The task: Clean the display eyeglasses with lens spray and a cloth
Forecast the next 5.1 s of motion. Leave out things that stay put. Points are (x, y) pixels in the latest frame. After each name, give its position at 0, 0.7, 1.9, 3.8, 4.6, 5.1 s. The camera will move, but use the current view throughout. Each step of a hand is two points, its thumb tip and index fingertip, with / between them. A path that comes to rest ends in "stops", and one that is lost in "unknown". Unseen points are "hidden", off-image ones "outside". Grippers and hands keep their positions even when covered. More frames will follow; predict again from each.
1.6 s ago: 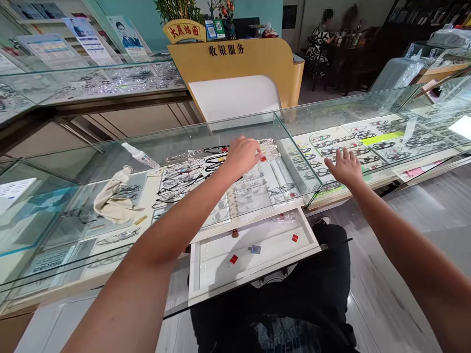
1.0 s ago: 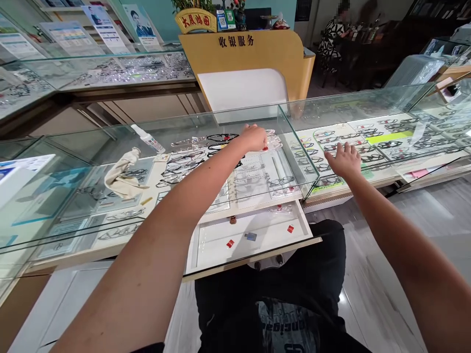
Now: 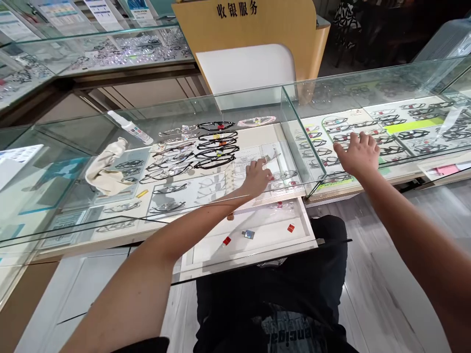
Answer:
clear eyeglasses with red tag: (278, 180) (282, 160) (281, 166) stops
clear pinkish eyeglasses: (257, 122) (257, 122) (257, 122) (270, 115) (274, 161) (281, 151)
left hand: (270, 177)/(270, 179) (280, 160)/(280, 163) (273, 156)/(277, 153) (252, 123)/(271, 121) (264, 175)/(268, 163) (280, 150)/(278, 153)

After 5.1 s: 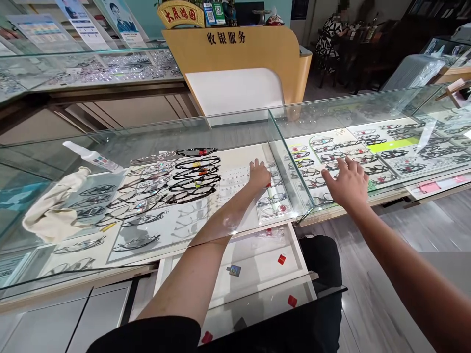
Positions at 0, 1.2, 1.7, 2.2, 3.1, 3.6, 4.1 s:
bunch of black eyeglasses: (193, 190) (193, 190) (193, 190) (193, 190) (200, 192) (201, 190) (201, 195)
left hand: (269, 172)/(268, 175) (272, 194)/(270, 199) (278, 213)/(274, 212) (278, 212)/(276, 211) (197, 195)/(204, 194) (197, 194)/(203, 194) (201, 196)/(207, 196)

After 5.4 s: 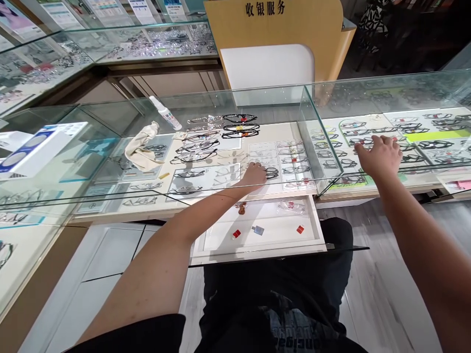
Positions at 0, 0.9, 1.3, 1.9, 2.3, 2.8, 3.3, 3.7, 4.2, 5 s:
bunch of black eyeglasses with colored tags: (241, 130) (241, 130) (241, 130) (241, 130) (241, 130) (247, 137) (254, 146) (261, 153) (269, 198) (266, 156)
left hand: (264, 177)/(264, 181) (266, 185)/(265, 183) (267, 184)/(267, 183) (296, 231)/(270, 233) (239, 130)/(239, 133) unknown

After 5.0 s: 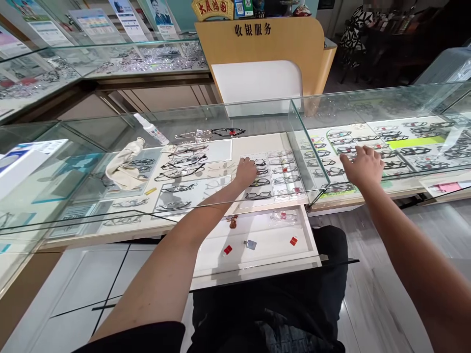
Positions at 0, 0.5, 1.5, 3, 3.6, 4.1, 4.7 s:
black eyeglasses with red tag: (228, 131) (228, 131) (228, 131) (250, 127) (261, 183) (256, 158) (256, 158)
left hand: (254, 172)/(254, 172) (257, 174)/(254, 172) (258, 171)/(256, 172) (247, 150)/(251, 137) (267, 201)/(266, 187) (264, 161)/(257, 165) (256, 163)/(256, 162)

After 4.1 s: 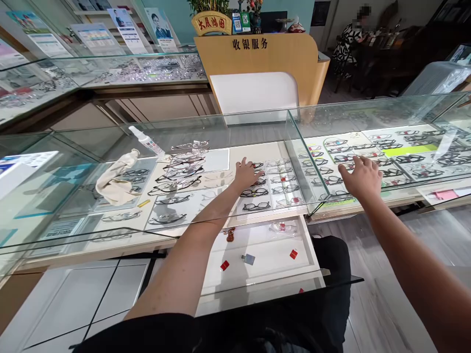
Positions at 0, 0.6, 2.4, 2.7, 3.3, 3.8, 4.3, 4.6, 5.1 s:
bunch of thin-rimmed eyeglasses: (177, 179) (177, 179) (177, 179) (177, 179) (177, 179) (171, 183) (105, 252) (159, 276) (197, 205)
left hand: (262, 171)/(255, 174) (254, 173)/(254, 172) (259, 196)/(257, 203) (191, 258)/(167, 273) (96, 199)/(82, 191) (95, 202)/(81, 193) (95, 202)/(82, 193) (96, 199)/(82, 191) (96, 192)/(79, 187)
right hand: (341, 163)/(354, 158) (340, 164)/(353, 158) (341, 164)/(354, 158) (342, 165)/(346, 158) (182, 183)/(186, 180) (183, 184)/(190, 186) (155, 240)/(149, 250) (195, 267)/(194, 269) (211, 201)/(213, 202)

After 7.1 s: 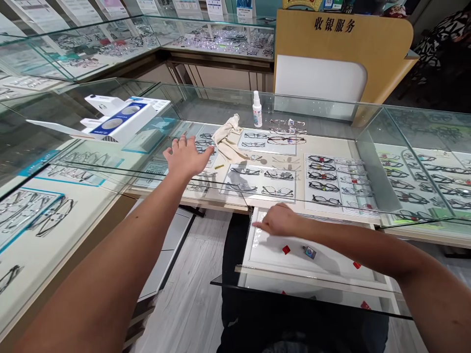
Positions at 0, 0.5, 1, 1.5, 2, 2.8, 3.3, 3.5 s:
thin purple-rimmed eyeglasses: (286, 139) (286, 139) (281, 137) (269, 206) (284, 175) (280, 157) (280, 151) (280, 150)
right hand: (252, 225)/(275, 233) (289, 133)/(300, 145) (289, 137)/(289, 143) (283, 210)/(270, 216) (290, 178)/(287, 180) (281, 161)/(281, 156) (281, 155)/(282, 153) (276, 157)/(278, 151)

